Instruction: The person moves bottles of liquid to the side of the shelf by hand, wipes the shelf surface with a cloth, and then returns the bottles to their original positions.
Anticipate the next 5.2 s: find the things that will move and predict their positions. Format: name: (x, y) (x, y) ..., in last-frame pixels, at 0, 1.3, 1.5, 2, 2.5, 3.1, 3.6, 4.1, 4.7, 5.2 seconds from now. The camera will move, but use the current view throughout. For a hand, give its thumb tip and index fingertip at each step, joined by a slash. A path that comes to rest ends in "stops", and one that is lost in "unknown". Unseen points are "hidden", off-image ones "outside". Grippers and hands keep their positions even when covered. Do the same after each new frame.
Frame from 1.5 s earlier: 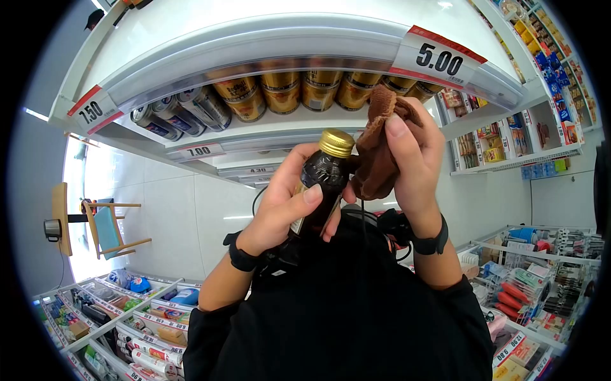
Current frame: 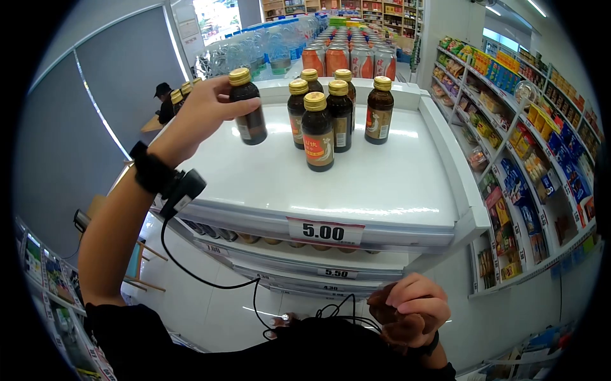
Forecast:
brown cloth: (393, 316) (413, 308) (403, 303) (393, 304) (345, 303) (257, 286) (272, 294) (262, 295) (238, 298) (271, 296)
brown glass bottle with gold cap: (247, 108) (274, 106) stops
brown glass bottle with gold cap: hidden (182, 116) (182, 116) (185, 115) (127, 184) (265, 301) (279, 304) (268, 311) (260, 306) (281, 314)
left hand: (257, 101)/(249, 88) (192, 68)/(190, 55) (176, 90)/(166, 90) (195, 109)/(182, 110) (119, 210)/(148, 188) (260, 311)/(260, 281) (274, 310)/(269, 284) (262, 318)/(255, 296) (262, 313)/(261, 296) (275, 322)/(270, 300)
right hand: (390, 328)/(395, 308) (427, 307)/(425, 291) (409, 306)/(412, 291) (393, 301)/(403, 287) (337, 307)/(337, 291) (242, 287)/(241, 270) (262, 277)/(266, 277) (252, 275)/(255, 277) (235, 294)/(233, 281) (258, 279)/(260, 275)

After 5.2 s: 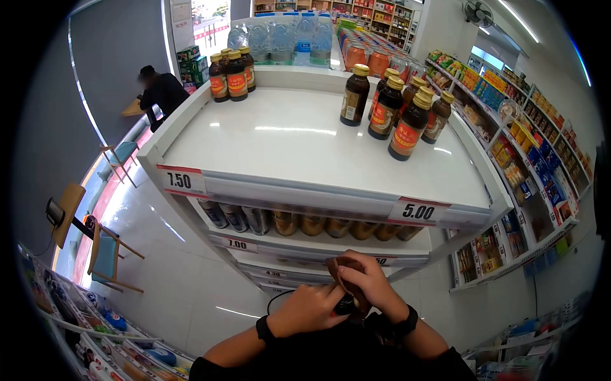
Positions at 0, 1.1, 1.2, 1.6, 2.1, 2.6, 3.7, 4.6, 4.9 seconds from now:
brown cloth: (350, 284) (452, 280) (461, 277) (478, 266) (477, 261) (465, 267) (458, 268) (417, 274) (381, 263)
brown glass bottle with gold cap: (344, 304) (400, 123) (379, 109) (356, 105) (359, 111) stops
brown glass bottle with gold cap: (219, 78) (219, 78) (219, 78) (219, 78) (219, 78) (219, 78) (210, 82) (330, 272) (364, 285)
left hand: (348, 312)/(340, 291) (434, 142)/(395, 95) (402, 120)/(375, 84) (374, 110)/(345, 73) (383, 117)/(349, 76) (231, 57)/(215, 44) (217, 77)/(209, 71) (331, 264)/(329, 228) (382, 289)/(351, 244)
right hand: (337, 268)/(330, 265) (447, 283)/(458, 271) (460, 280)/(467, 271) (485, 266)/(487, 254) (485, 262)/(484, 249) (475, 265)/(479, 252) (455, 262)/(467, 253) (404, 261)/(411, 246) (372, 272)/(371, 247)

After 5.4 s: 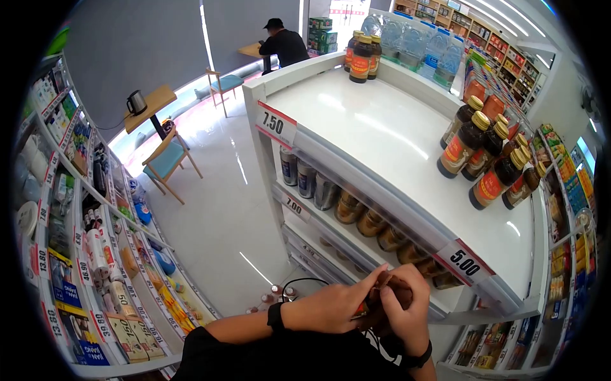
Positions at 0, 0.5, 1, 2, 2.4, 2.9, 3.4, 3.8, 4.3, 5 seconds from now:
brown cloth: (390, 301) (382, 329) (370, 306) (399, 282) (388, 282) (397, 319) (444, 340) (472, 350) (479, 354) (462, 343)
brown glass bottle with gold cap: (366, 308) (366, 300) (367, 291) (375, 307) (370, 302) (344, 268) (532, 216) (534, 212) (527, 206) (527, 208)
left hand: (369, 318)/(380, 258) (364, 327)/(402, 298) (355, 314)/(368, 245) (354, 320)/(371, 282) (359, 316)/(371, 273) (344, 305)/(352, 223) (528, 259)/(551, 192) (533, 224)/(547, 181) (532, 219)/(540, 173) (551, 229)/(571, 181)
right hand: (382, 287)/(386, 276) (410, 289)/(405, 288) (386, 289)/(388, 272) (416, 280)/(404, 264) (381, 298)/(394, 271) (396, 323)/(414, 307) (437, 342)/(455, 328) (461, 355)/(480, 341) (468, 357)/(488, 343) (457, 349)/(469, 334)

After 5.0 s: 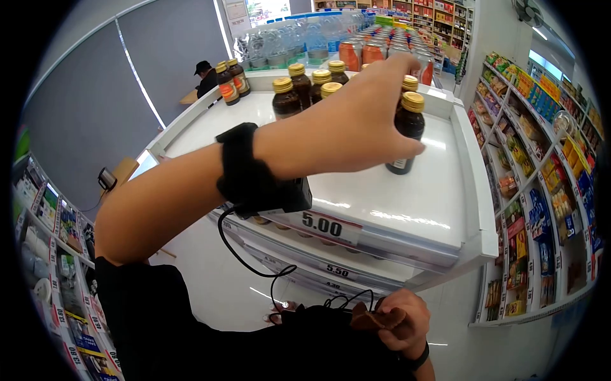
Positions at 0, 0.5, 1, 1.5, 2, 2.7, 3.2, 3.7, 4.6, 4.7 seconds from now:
brown cloth: (379, 320) (342, 315) (331, 315) (285, 300) (238, 268) (267, 282) (283, 270) (276, 268) (260, 289) (268, 294)
brown glass bottle with gold cap: (227, 86) (227, 86) (232, 85) (177, 67) (222, 258) (259, 290) (258, 295) (268, 283) (262, 301) (266, 301)
left hand: (424, 142)/(422, 63) (227, 61)/(214, 56) (241, 77)/(233, 75) (165, 61)/(179, 58) (215, 243)/(241, 235) (265, 306)/(268, 246) (262, 313)/(264, 252) (272, 295)/(270, 240) (268, 309)/(275, 256) (271, 313)/(279, 256)
right hand: (374, 328)/(386, 308) (334, 320)/(347, 301) (325, 318)/(340, 301) (276, 303)/(286, 286) (234, 269)/(242, 250) (262, 263)/(265, 260) (273, 258)/(279, 252) (271, 261)/(277, 262) (252, 282)/(262, 269) (258, 285)/(267, 272)

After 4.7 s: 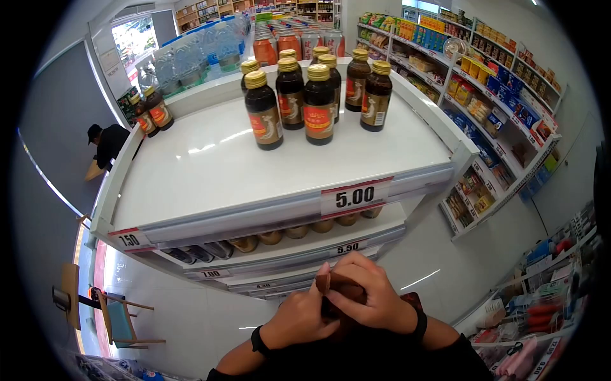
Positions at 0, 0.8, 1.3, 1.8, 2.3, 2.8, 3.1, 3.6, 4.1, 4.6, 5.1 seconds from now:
brown cloth: (343, 293) (461, 234) (476, 225) (469, 228) (432, 246) (376, 271) (364, 280) (369, 285) (396, 272) (372, 279) (336, 275)
brown glass bottle with gold cap: (329, 309) (383, 112) (365, 113) stops
brown glass bottle with gold cap: (144, 117) (144, 117) (144, 117) (144, 117) (144, 117) (144, 117) (141, 117) (136, 124) (108, 81) (301, 307) (333, 296)
left hand: (340, 316)/(317, 257) (424, 108)/(355, 63) (384, 108)/(351, 79) (387, 119)/(343, 79) (153, 69)/(145, 77) (141, 114)/(127, 93) (141, 114)/(132, 103) (136, 111)/(119, 103) (85, 68)/(79, 79) (299, 294)/(290, 260) (348, 294)/(297, 260)
right hand: (326, 294)/(325, 277) (455, 238)/(468, 218) (470, 228)/(476, 213) (480, 226)/(473, 212) (460, 248)/(445, 228) (408, 279)/(398, 253) (390, 289)/(384, 263) (394, 292)/(387, 268) (379, 275)/(385, 259) (368, 279)/(359, 256) (322, 277)/(315, 263)

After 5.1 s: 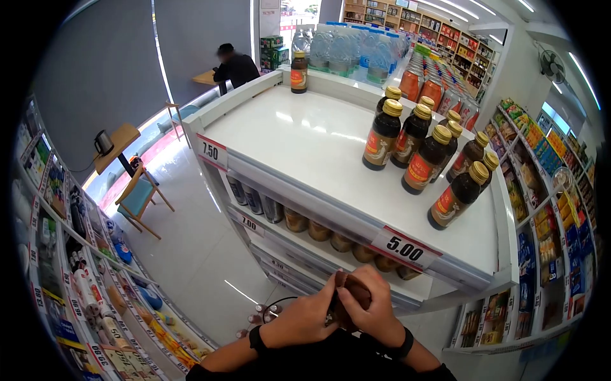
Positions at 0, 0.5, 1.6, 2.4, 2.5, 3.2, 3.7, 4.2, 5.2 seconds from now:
brown cloth: (351, 297) (343, 309) (345, 315) (353, 308) (368, 315) (463, 351) (477, 357) (477, 361) (466, 358)
brown glass bottle with gold cap: (332, 312) (324, 322) (323, 317) (327, 307) (336, 310) (528, 236) (504, 212) (503, 211) (521, 223)
left hand: (344, 319)/(334, 265) (332, 327)/(331, 273) (316, 334)/(347, 269) (328, 322)/(351, 267) (335, 328)/(363, 272) (536, 264)/(544, 202) (510, 224)/(517, 172) (510, 222)/(514, 172) (513, 236)/(537, 185)
right hand: (341, 291)/(345, 278) (338, 282)/(337, 287) (367, 297)/(363, 281) (362, 287)/(363, 276) (375, 300)/(376, 286) (461, 355)/(469, 339) (475, 361)/(481, 347) (473, 364)/(484, 350) (462, 359)/(472, 346)

